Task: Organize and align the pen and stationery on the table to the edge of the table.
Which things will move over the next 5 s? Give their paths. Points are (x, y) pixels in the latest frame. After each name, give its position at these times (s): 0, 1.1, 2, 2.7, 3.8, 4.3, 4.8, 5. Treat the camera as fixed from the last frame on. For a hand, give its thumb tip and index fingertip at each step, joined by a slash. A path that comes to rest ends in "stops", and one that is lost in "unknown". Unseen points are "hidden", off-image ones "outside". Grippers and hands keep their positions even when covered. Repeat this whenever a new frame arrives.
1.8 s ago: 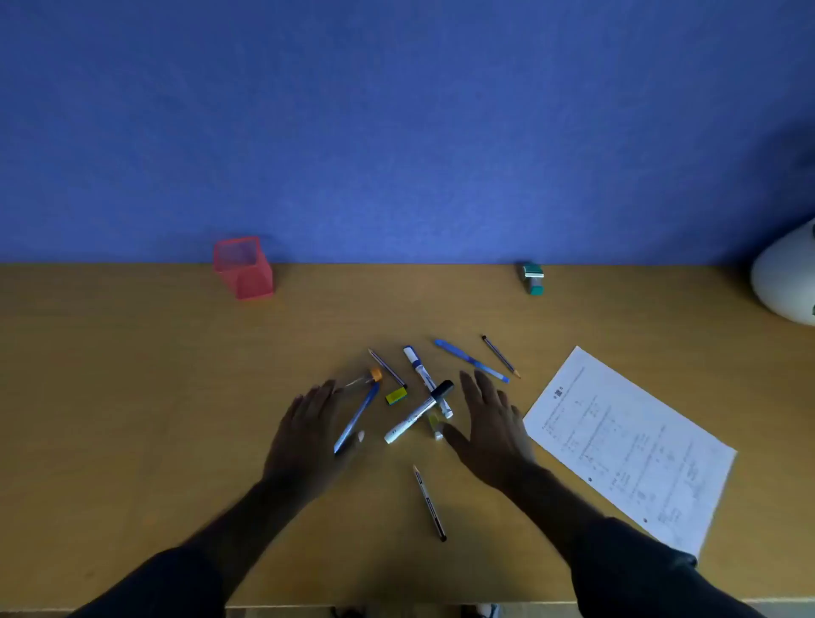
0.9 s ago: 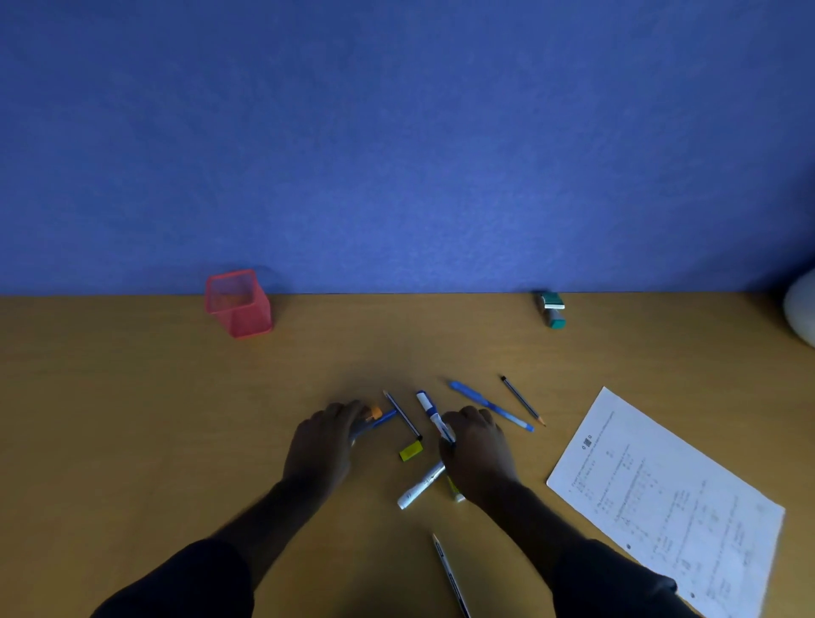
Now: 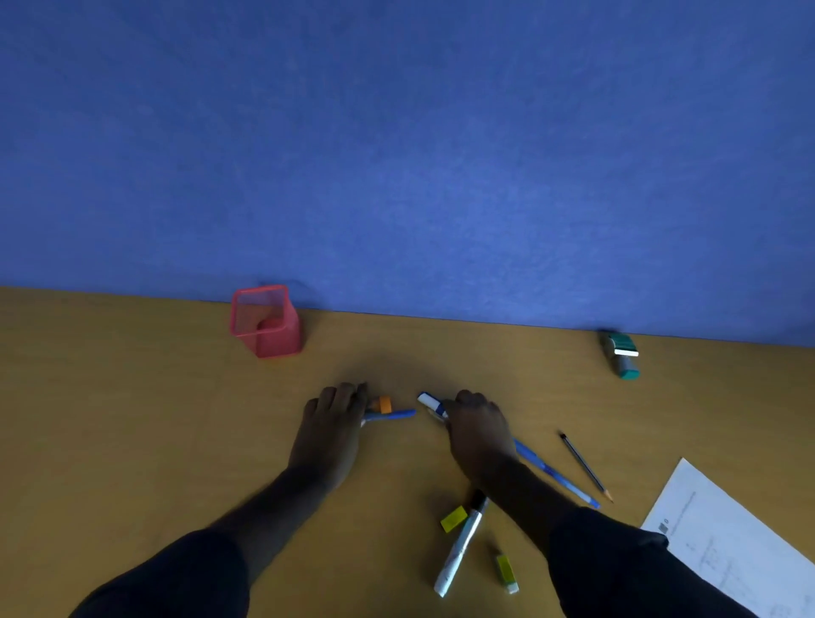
thin blue ballpoint pen: (386, 417) (388, 330) (376, 334) stops
small clear bottle with orange cap: (377, 405) (379, 317) (372, 323) stops
black striped pencil: hidden (427, 329) (450, 334) stops
white marker with blue cap: (439, 409) (431, 322) (437, 325) stops
white marker with black cap: (461, 545) (461, 545) (464, 512) (416, 501) hidden hidden (387, 364) (380, 353)
small yellow eraser: (453, 519) (453, 519) (450, 522) (401, 499) hidden hidden (378, 352) (374, 343)
thick blue pen: (554, 473) (554, 473) (540, 484) stops
black striped pencil: outside outside outside outside (472, 518) (464, 420) (437, 368) (444, 355)
left hand: (353, 431)/(357, 392) (361, 334)/(363, 314) (455, 561)/(457, 500) (375, 563)/(394, 515) unknown
right hand: (454, 413)/(444, 404) (446, 328)/(430, 318) (518, 487)/(510, 467) outside/(496, 609) (479, 510)/(473, 504) (474, 423)/(454, 401) (455, 367)/(435, 355) (465, 359)/(444, 346)

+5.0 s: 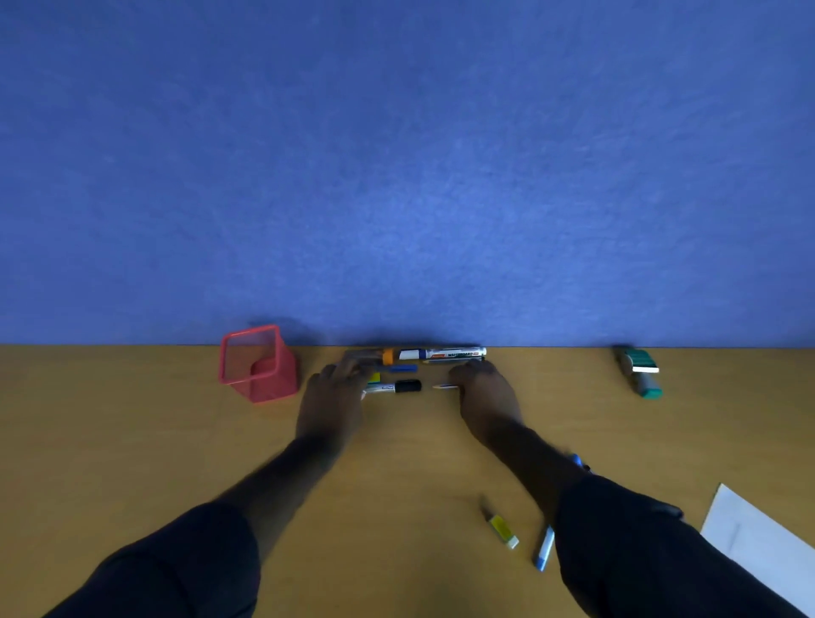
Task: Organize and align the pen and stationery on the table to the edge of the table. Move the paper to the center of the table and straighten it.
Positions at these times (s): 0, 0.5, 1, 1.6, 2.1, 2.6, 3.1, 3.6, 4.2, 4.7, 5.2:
white eraser in yellow and blue sleeve: (503, 530) (503, 530) (498, 542) (400, 495) (386, 441) (381, 393) (375, 388) (369, 385) stops
thick blue pen: (548, 542) (548, 542) (548, 542) (517, 488) (460, 445) (432, 395) (442, 393) (439, 377) (455, 388) stops
dark pencil with black end: (601, 483) (594, 482) (587, 481) (507, 463) (485, 444) (465, 426) (445, 409) (434, 386) stops
black striped pencil: (450, 387) (475, 392) (475, 392) (475, 392) (475, 392) (475, 392) (451, 387) (458, 367) stops
printed sheet of paper: (762, 554) (762, 554) (762, 554) (762, 554) (762, 554) (762, 554) (762, 554) (762, 554) (762, 554) (762, 554) (709, 603)
left hand: (350, 413)/(370, 378) (388, 438)/(411, 406) (491, 545)/(504, 532) (393, 513)/(398, 492) (365, 468)/(380, 443) (361, 419)/(370, 410) (370, 420)/(372, 417) (422, 427)/(408, 392) (415, 482)/(402, 445) (536, 588)/(524, 538) outside/(607, 560)
right hand: (473, 389)/(449, 376) (535, 412)/(524, 394) (618, 513)/(602, 495) (527, 480)/(507, 457) (454, 438)/(431, 420) (455, 407)/(435, 394) (464, 413)/(454, 406) (429, 422)/(433, 380) (495, 462)/(493, 423) (700, 570)/(696, 535) outside/(728, 591)

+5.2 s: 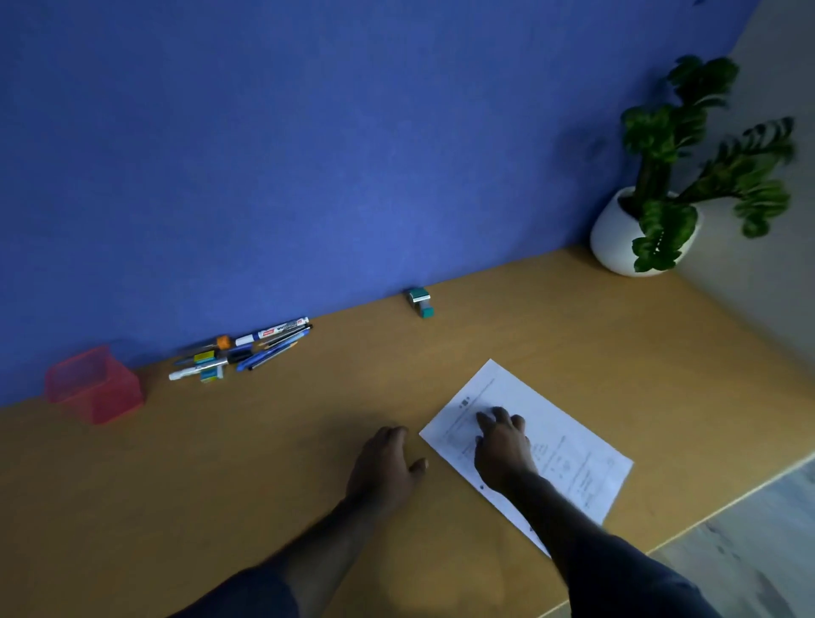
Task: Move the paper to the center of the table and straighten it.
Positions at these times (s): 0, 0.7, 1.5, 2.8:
printed sheet of paper: (526, 451) (519, 474) (459, 422) (315, 433)
left hand: (424, 454)/(404, 422) (424, 429)/(420, 415) (420, 410)/(381, 392) (262, 462)/(259, 466)
right hand: (485, 438)/(481, 411) (487, 432)/(511, 385) (473, 387)/(483, 372) (366, 433)/(367, 424)

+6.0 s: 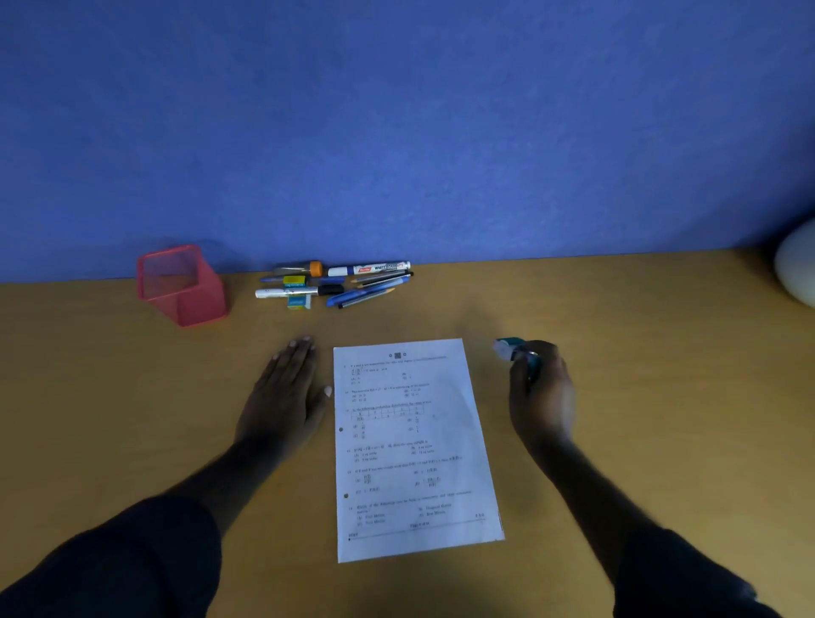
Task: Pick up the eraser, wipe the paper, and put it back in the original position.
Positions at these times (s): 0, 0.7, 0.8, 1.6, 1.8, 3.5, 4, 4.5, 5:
green and grey rubber stamp: (517, 353) (495, 517) (494, 522) (477, 521) (473, 519) (530, 279) (526, 275) stops
right hand: (528, 353)/(526, 347) (493, 508)/(503, 513) (491, 515)/(502, 520) (475, 514)/(484, 523) (475, 510)/(485, 520) (520, 290)/(539, 285) (515, 287)/(536, 276) (454, 320)/(469, 300) (381, 335)/(382, 314)

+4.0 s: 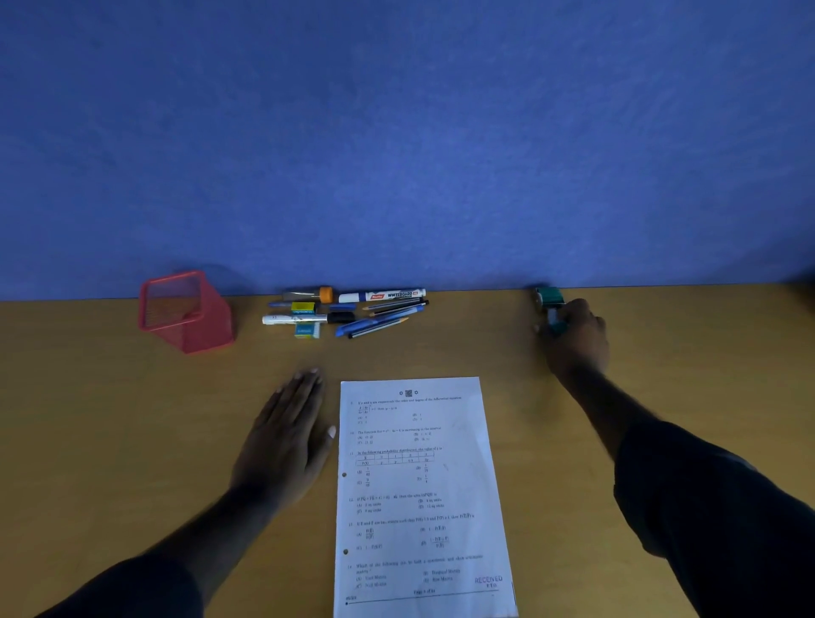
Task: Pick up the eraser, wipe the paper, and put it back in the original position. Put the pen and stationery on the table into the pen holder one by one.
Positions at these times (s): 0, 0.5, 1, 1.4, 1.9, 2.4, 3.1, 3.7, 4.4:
white marker with black cap: (308, 319) (308, 319) (308, 319) (308, 319) (308, 319) (304, 322) (192, 257) (159, 312) (164, 309)
thick blue pen: (379, 320) (379, 320) (379, 320) (379, 320) (410, 343) stops
right hand: (539, 322)/(563, 311) (471, 358)/(488, 337) (391, 373)/(394, 350) (352, 346)/(343, 320) (333, 329)/(337, 307) (329, 328)/(336, 318) (199, 246)/(197, 225) (141, 309)/(141, 303) (279, 290)/(285, 279)

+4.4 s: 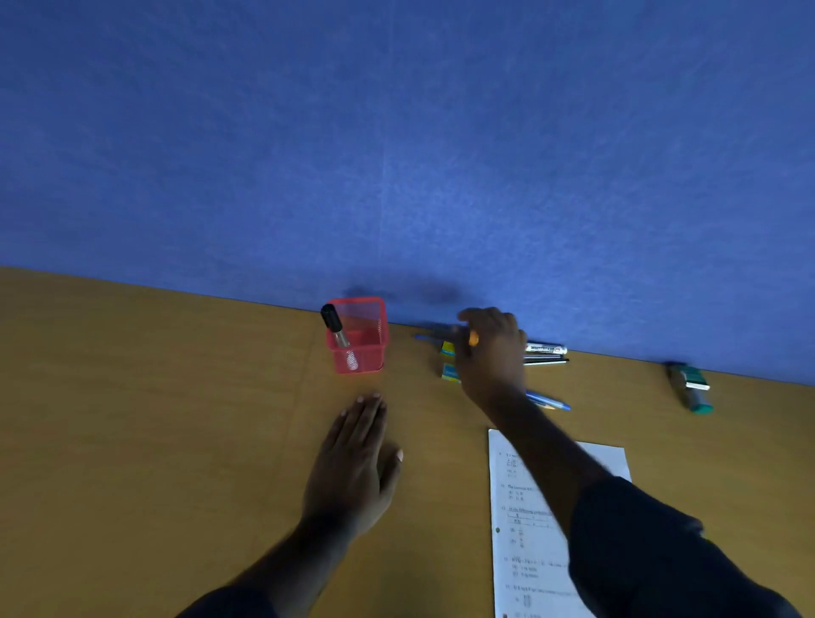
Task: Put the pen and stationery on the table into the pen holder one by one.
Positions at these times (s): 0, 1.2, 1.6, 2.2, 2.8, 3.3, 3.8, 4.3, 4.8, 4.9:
white marker with blue cap: (537, 348) (453, 267) (393, 279) (337, 334) (365, 339) stops
thick blue pen: (541, 399) (541, 399) (541, 399) (541, 399) (541, 399) (506, 391) (490, 374) (484, 327) (403, 275) (388, 277)
dark pencil with black end: (540, 404) (540, 404) (540, 404) (540, 404) (519, 400) (503, 397) (495, 386) (477, 337) (382, 280) (363, 297)
black striped pencil: (546, 363) (546, 363) (546, 363) (546, 363) (546, 363) hidden hidden hidden (380, 305) (363, 311)
right hand: (459, 330)/(460, 319) (462, 262)/(478, 230) (394, 272)/(400, 263) (330, 333)/(342, 314) (502, 373)/(494, 353) (514, 400)/(512, 383) (507, 389)/(501, 376) (485, 340)/(481, 339) (386, 279)/(386, 263) (372, 287)/(370, 271)

